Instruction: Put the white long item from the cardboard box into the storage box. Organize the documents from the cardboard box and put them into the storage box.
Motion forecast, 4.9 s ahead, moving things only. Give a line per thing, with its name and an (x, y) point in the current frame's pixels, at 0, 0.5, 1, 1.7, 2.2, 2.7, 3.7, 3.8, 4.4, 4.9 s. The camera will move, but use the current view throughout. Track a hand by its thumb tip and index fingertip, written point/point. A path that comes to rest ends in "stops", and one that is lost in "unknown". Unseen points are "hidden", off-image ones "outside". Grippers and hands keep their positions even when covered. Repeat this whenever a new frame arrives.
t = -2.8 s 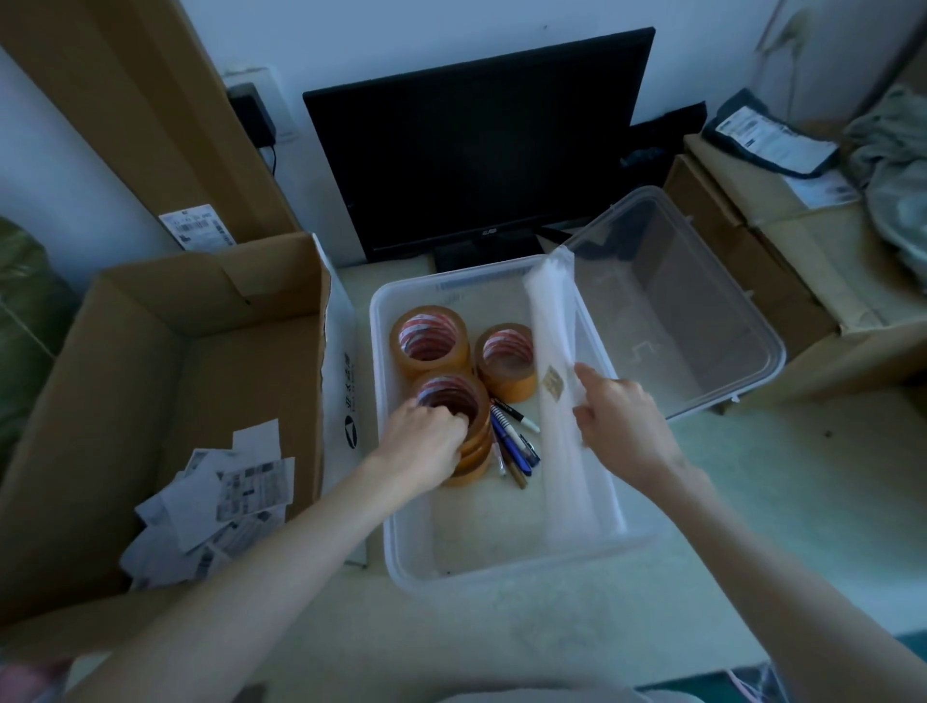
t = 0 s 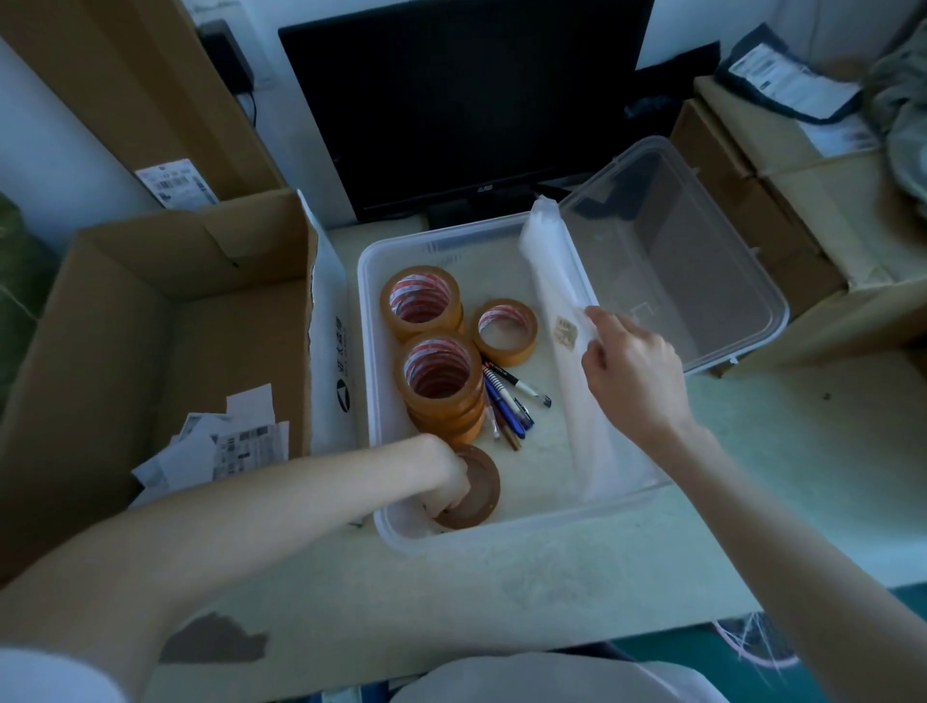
long white plastic-wrapped pack: (574, 348) (573, 347) (574, 345) (573, 346) (542, 363) (543, 385) (528, 386) (530, 388) (524, 369) (524, 369)
brown packing tape roll: (505, 330) (505, 330) (510, 325) (505, 380) (473, 478) (460, 483) (459, 485) (459, 486) (454, 473) (454, 473)
right hand: (606, 341)/(594, 304) (605, 346)/(593, 314) (604, 347)/(595, 316) (601, 354)/(594, 321) (567, 389)/(544, 368) (547, 433)/(532, 384) (541, 380)/(524, 333) (542, 412)/(534, 394) (504, 355)/(491, 347) (274, 409)/(243, 397)

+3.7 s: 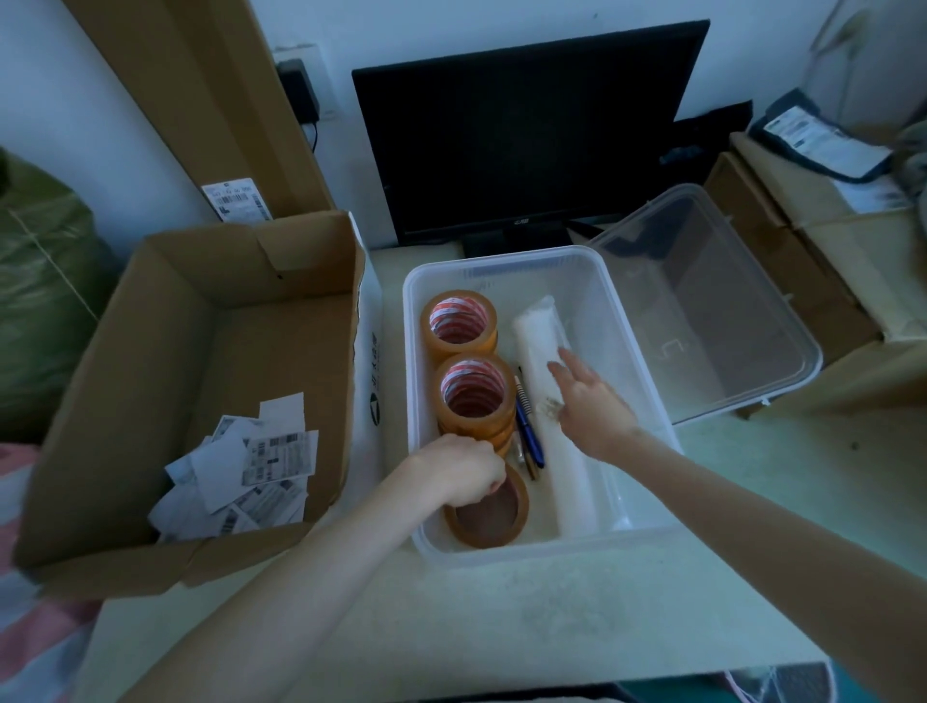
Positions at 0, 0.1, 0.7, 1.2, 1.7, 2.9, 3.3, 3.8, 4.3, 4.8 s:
stack of shipping labels: (275, 457) (275, 457) (275, 457) (275, 457) (275, 457) (242, 405) (256, 415) (264, 424) (295, 365) (300, 352)
left hand: (476, 477)/(470, 489) (478, 476)/(471, 488) (472, 409)/(472, 426) (218, 422)/(223, 408) (227, 462)/(217, 427) (214, 404)/(214, 406) (227, 407)/(230, 397) (245, 431)/(253, 411) (310, 480)/(294, 432) (236, 410)/(241, 404)
right hand: (572, 408)/(557, 360) (571, 439)/(562, 422) (542, 380)/(530, 371) (322, 415)/(296, 401) (291, 415)/(294, 409) (262, 429)/(261, 413) (276, 414)/(268, 407) (284, 425)/(276, 419) (303, 377)/(303, 369) (313, 364)/(309, 355)

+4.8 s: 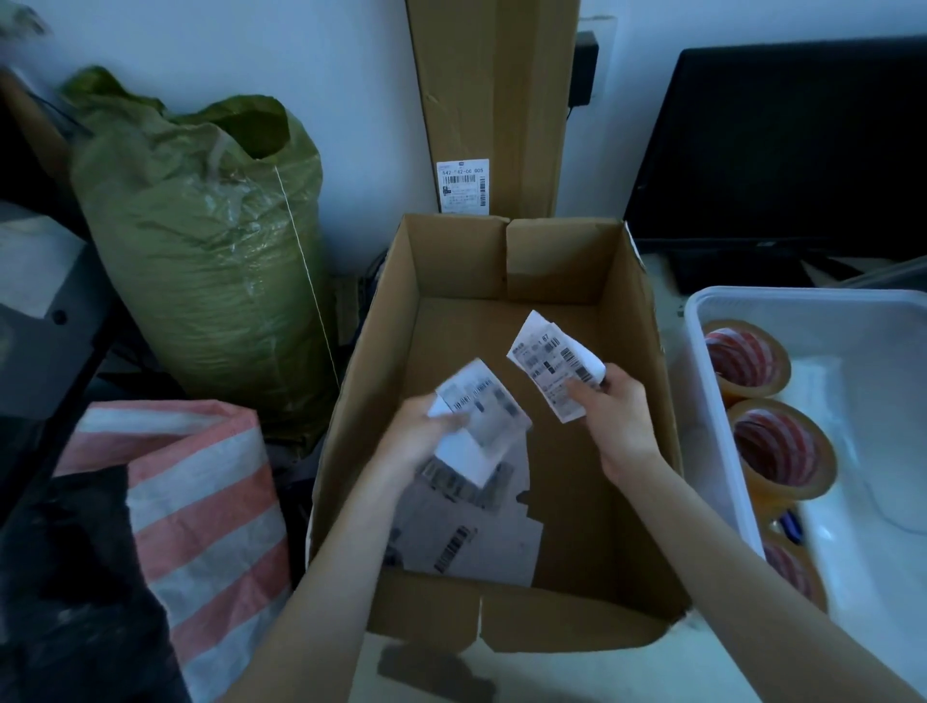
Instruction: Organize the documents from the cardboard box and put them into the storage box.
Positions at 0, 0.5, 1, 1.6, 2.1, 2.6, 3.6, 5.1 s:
stack of shipping labels: (556, 365) (511, 393) (486, 411) (494, 419) (553, 394) (557, 397) (529, 401) (554, 401)
left hand: (474, 416)/(473, 408) (494, 389)/(480, 376) (468, 413)/(472, 392) (465, 419)/(463, 394) (483, 505)/(470, 443) (462, 475)/(459, 453) (495, 419)/(475, 400) (465, 444)/(459, 437)
right hand: (573, 382)/(570, 371) (536, 405)/(530, 389) (513, 423)/(498, 413) (527, 421)/(510, 415) (572, 408)/(566, 396) (579, 403)/(571, 390) (570, 394)/(554, 384) (581, 399)/(568, 387)

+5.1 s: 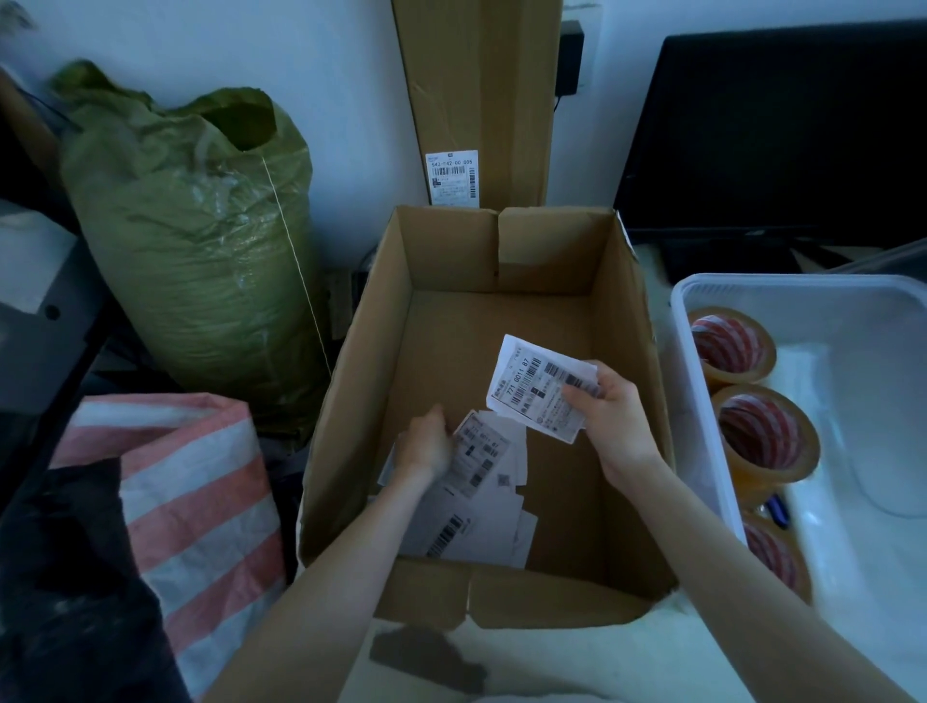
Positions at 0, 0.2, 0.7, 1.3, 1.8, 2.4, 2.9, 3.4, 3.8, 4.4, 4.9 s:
stack of shipping labels: (542, 388) (549, 382) (551, 383) (555, 379) (538, 389) (550, 388) (552, 389) (543, 391) (528, 400) (563, 363) (534, 390)
left hand: (456, 434)/(450, 427) (434, 405)/(436, 400) (458, 423)/(454, 419) (494, 386)/(484, 370) (511, 394)/(506, 394) (486, 477)/(479, 424) (476, 409)/(460, 388) (466, 361)/(464, 360) (480, 353)/(478, 365) (416, 363)/(422, 369) (482, 362)/(503, 370)
right hand: (568, 386)/(555, 374) (577, 380)/(564, 367) (579, 382)/(564, 371) (574, 382)/(560, 362) (561, 384)/(552, 373) (571, 383)/(563, 369) (575, 383)/(564, 370) (556, 387)/(545, 376) (544, 395)/(537, 381) (580, 366)/(570, 352) (553, 389)/(553, 373)

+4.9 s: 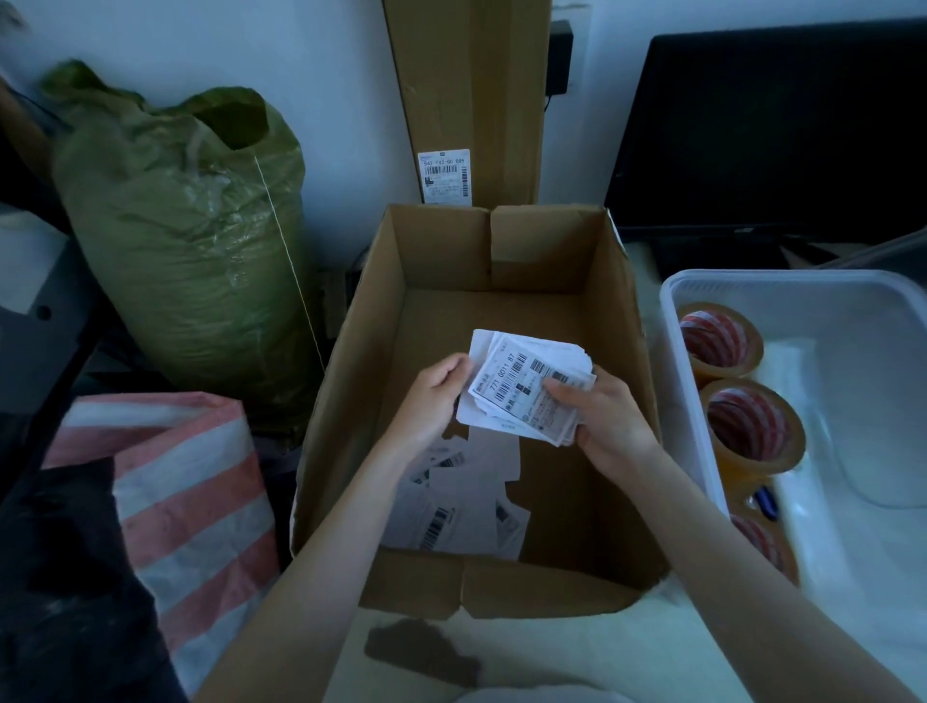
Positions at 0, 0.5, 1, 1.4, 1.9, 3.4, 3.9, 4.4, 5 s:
stack of shipping labels: (526, 386) (540, 382) (544, 383) (531, 397) (512, 384) (464, 396) (475, 394) (467, 377) (757, 428)
left hand: (474, 358)/(495, 366) (461, 486)/(462, 467) (421, 383)/(411, 396) (437, 353)/(442, 339) (441, 373)/(461, 344) (448, 409)/(430, 370) (442, 361)/(446, 370) (453, 377)/(451, 365) (723, 389)/(732, 388)
right hand: (544, 384)/(544, 369) (557, 387)/(554, 361) (564, 381)/(557, 359) (555, 395)/(541, 371) (534, 394)/(527, 368) (498, 404)/(486, 378) (497, 401)/(486, 380) (501, 378)/(487, 363) (812, 452)/(810, 431)

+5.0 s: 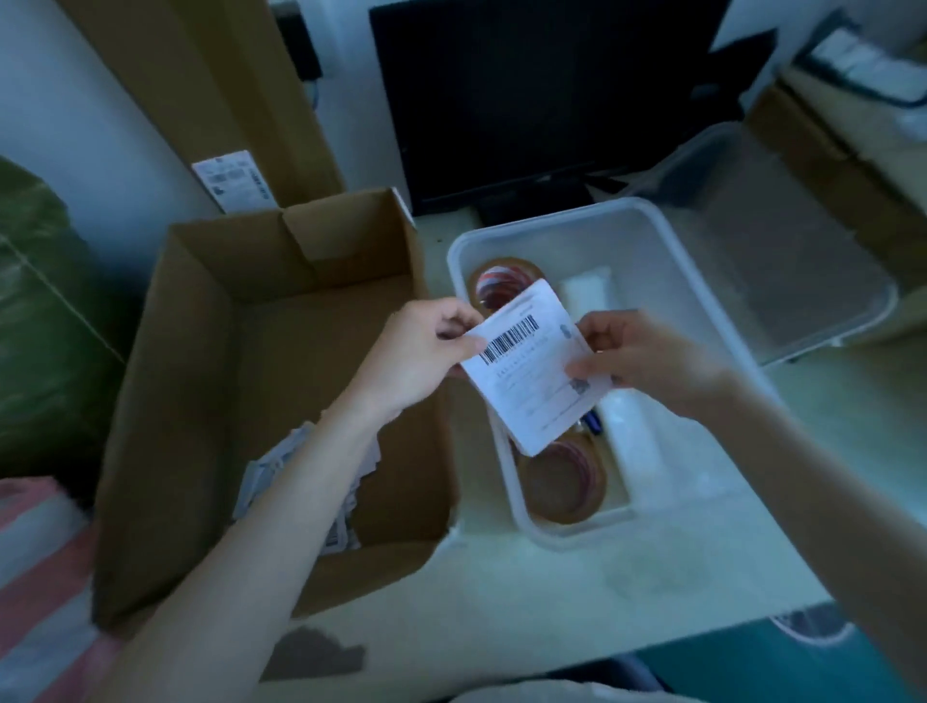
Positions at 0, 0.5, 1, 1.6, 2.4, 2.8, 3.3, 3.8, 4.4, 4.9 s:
stack of shipping labels: (533, 365) (638, 422) (648, 450) (631, 453) (638, 441) stops
small bunch of barcode labels: (301, 523) (301, 523) (301, 523) (301, 523) (301, 523) (301, 523) (301, 523) (277, 435) (296, 456) (293, 419)
left hand: (482, 341)/(489, 338) (612, 375)/(617, 375) (611, 408)/(626, 416) (608, 402)/(613, 403) (321, 373)/(345, 367) (285, 463)/(284, 446) (296, 513)/(299, 497) (271, 439)/(275, 443) (292, 469)/(296, 457) (289, 431)/(289, 413)
right hand: (572, 375)/(563, 358) (663, 389)/(634, 369) (749, 322)/(746, 306) (741, 330)/(738, 311) (456, 367)/(444, 363) (323, 435)/(315, 406) (334, 499)/(326, 493) (358, 421)/(349, 421) (337, 454)/(338, 456) (333, 417)/(324, 409)

